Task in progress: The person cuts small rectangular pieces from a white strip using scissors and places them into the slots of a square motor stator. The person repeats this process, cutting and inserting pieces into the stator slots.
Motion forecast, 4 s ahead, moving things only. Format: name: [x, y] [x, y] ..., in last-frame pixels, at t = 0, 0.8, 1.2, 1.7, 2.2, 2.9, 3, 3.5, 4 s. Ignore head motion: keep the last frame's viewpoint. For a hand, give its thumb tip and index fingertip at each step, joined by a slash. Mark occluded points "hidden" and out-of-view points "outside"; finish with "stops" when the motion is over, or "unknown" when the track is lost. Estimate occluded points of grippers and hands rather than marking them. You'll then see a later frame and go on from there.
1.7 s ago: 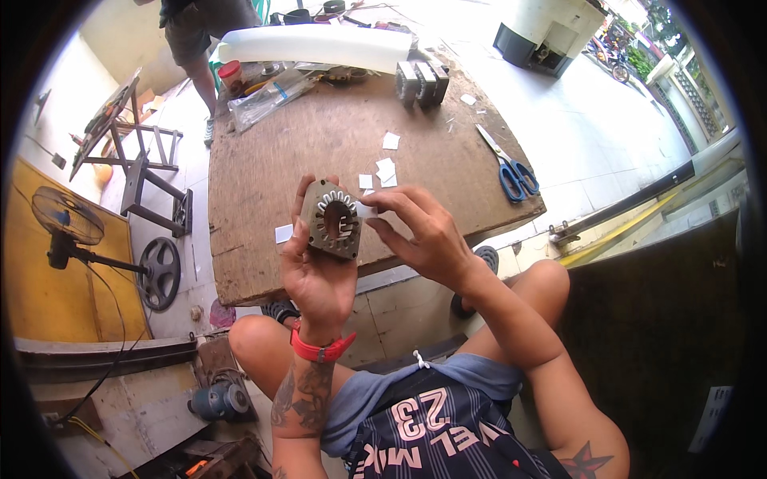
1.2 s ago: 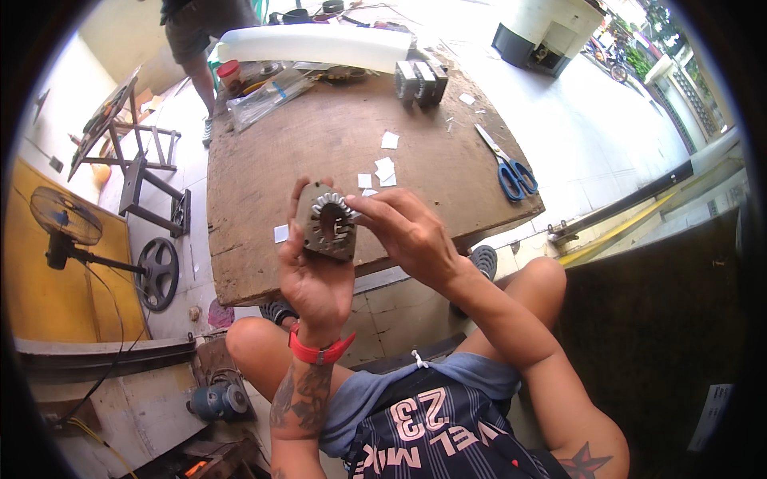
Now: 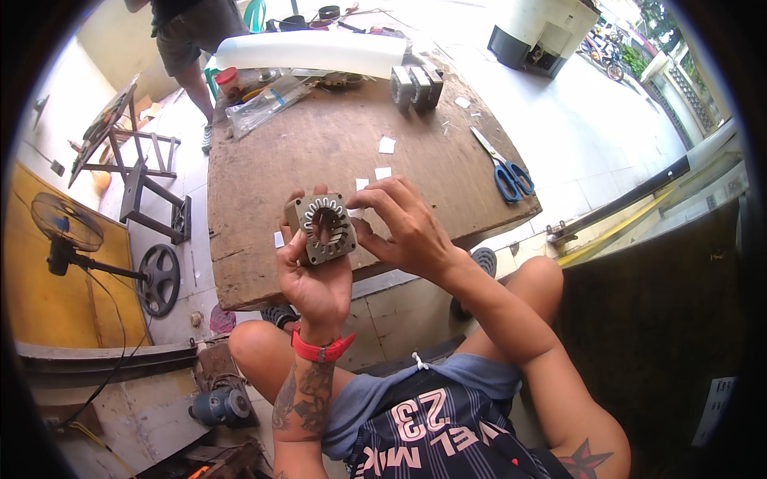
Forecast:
square metal motor stator: [321, 229] [301, 225] [307, 225] [324, 225] [323, 230] [310, 229] [307, 226] [313, 223] [331, 228]
small white paper piece: [383, 175] [383, 175] [394, 163] [372, 190] [353, 216] hidden hidden hidden hidden
small white paper piece: [382, 170] [382, 170] [382, 170] [382, 170] [382, 170] [382, 170] [384, 186] [390, 251] [361, 214]
left hand: [292, 236]/[296, 192] [256, 229]/[282, 193] [263, 227]/[284, 194] [284, 226]/[304, 194] [296, 236]/[301, 198] [265, 232]/[287, 201] [257, 230]/[285, 201] [263, 221]/[300, 188] [287, 223]/[314, 188]
right hand: [358, 226]/[351, 202] [386, 176]/[386, 166] [401, 162]/[402, 158] [383, 191]/[381, 179] [362, 227]/[357, 204] [358, 228]/[348, 203] [378, 197]/[371, 180] [399, 260]/[396, 243] [368, 226]/[364, 209]

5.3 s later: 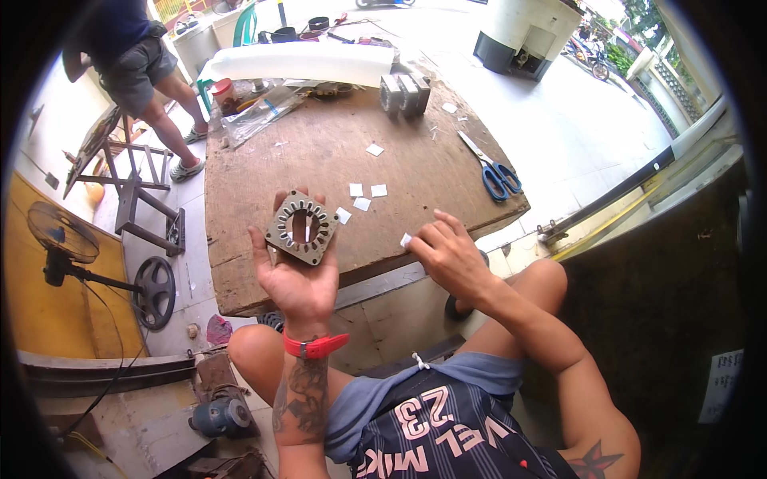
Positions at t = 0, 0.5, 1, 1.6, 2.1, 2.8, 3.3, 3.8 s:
square metal motor stator: [301, 228] [314, 234] [316, 234] [300, 228] [312, 229] [311, 232] [309, 225] [322, 231]
small white paper piece: [406, 241] [352, 223] [337, 222] hidden hidden hidden hidden hidden
small white paper piece: [375, 150] [375, 150] [375, 150] [375, 149] [352, 214] [331, 218] hidden hidden
small white paper piece: [379, 190] [379, 190] [379, 190] [379, 190] [379, 190] [379, 190] [379, 182] [350, 219]
left hand: [250, 228]/[282, 193] [270, 239]/[293, 195] [272, 241]/[294, 195] [251, 231]/[286, 200] [276, 230]/[285, 196] [273, 236]/[284, 199] [269, 227]/[282, 193] [292, 236]/[290, 198]
right hand: [405, 257]/[409, 236] [358, 237]/[349, 214] [349, 244]/[340, 223] [378, 150]/[388, 142] [362, 226]/[359, 204] [341, 243]/[335, 212] [380, 190]/[382, 181] [357, 228]/[351, 210]

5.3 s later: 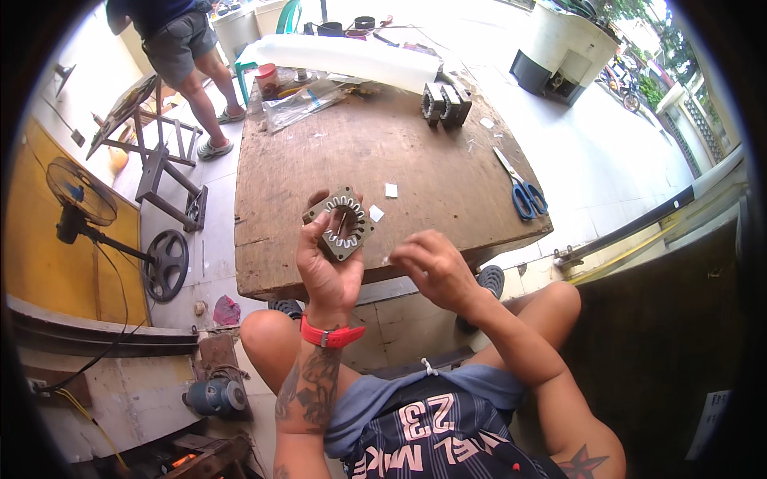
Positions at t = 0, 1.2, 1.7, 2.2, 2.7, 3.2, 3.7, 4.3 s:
square metal motor stator: [339, 224] [334, 215] [342, 211] [338, 214] [339, 215] [323, 210] [316, 208] [351, 218]
small white paper piece: [391, 190] [391, 190] [394, 185] [369, 213] [359, 215] hidden hidden hidden
small white paper piece: [376, 213] [376, 213] [376, 213] [375, 212] [374, 211] [373, 210] [373, 266] [381, 217]
left hand: [315, 216]/[322, 190] [298, 215]/[312, 184] [314, 221]/[320, 176] [323, 231]/[313, 178] [325, 230]/[315, 180] [280, 217]/[302, 187] [273, 212]/[300, 178] [323, 230]/[328, 180]
right hand: [398, 262]/[394, 251] [401, 194]/[402, 182] [394, 188]/[399, 175] [377, 219]/[371, 199] [375, 225]/[364, 207] [385, 209]/[377, 194] [386, 271]/[380, 258] [384, 225]/[384, 209]

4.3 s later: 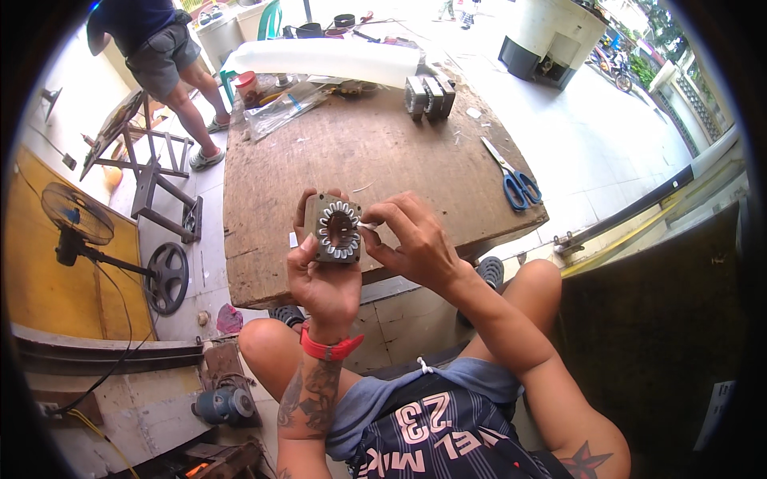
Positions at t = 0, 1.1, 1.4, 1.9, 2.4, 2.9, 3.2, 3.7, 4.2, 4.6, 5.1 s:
square metal motor stator: [333, 229] [317, 226] [325, 226] [333, 226] [327, 228] [331, 228] [332, 229] [334, 224] [368, 235] [355, 231] [324, 229]
small white paper piece: [364, 225] [335, 222] [341, 226] [383, 211] [362, 222] [353, 233] [346, 227] [345, 226] [351, 228] [356, 229] [362, 231]
left hand: [305, 243]/[309, 191] [276, 240]/[295, 193] [288, 231]/[301, 190] [290, 230]/[310, 189] [292, 236]/[304, 191] [308, 239]/[308, 192] [305, 238]/[305, 193] [305, 232]/[316, 191] [361, 236]/[371, 203] [345, 236]/[352, 195] [299, 237]/[308, 192]
right hand: [369, 232]/[367, 216] [345, 263]/[343, 219] [352, 251]/[353, 223] [384, 216]/[380, 191] [371, 238]/[363, 210] [363, 245]/[360, 227] [371, 243]/[355, 223] [356, 254]/[351, 227] [392, 249]/[377, 239] [371, 235]/[366, 224] [365, 240]/[362, 221]

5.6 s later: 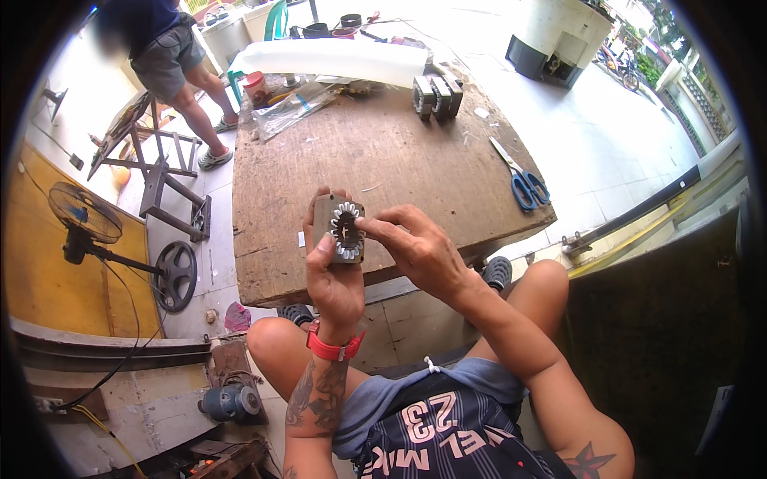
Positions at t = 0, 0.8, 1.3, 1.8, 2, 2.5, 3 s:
square metal motor stator: [340, 229] [351, 206] [402, 100] [405, 95] [417, 97] stops
white paper strip: [302, 238] [302, 238] [302, 238] [302, 238] [302, 238] [324, 203] [365, 114]
left hand: [323, 241]/[319, 190] [359, 212]/[331, 169] [416, 119]/[385, 82] [412, 109]/[386, 73] [348, 131]/[334, 103] [314, 210]/[299, 208] [356, 104]/[340, 108]
right hand: [378, 240]/[367, 226] [407, 239]/[410, 196] [439, 249]/[447, 213] [441, 254]/[447, 216] [443, 253]/[448, 213] [447, 250]/[451, 211] [441, 254]/[448, 223]

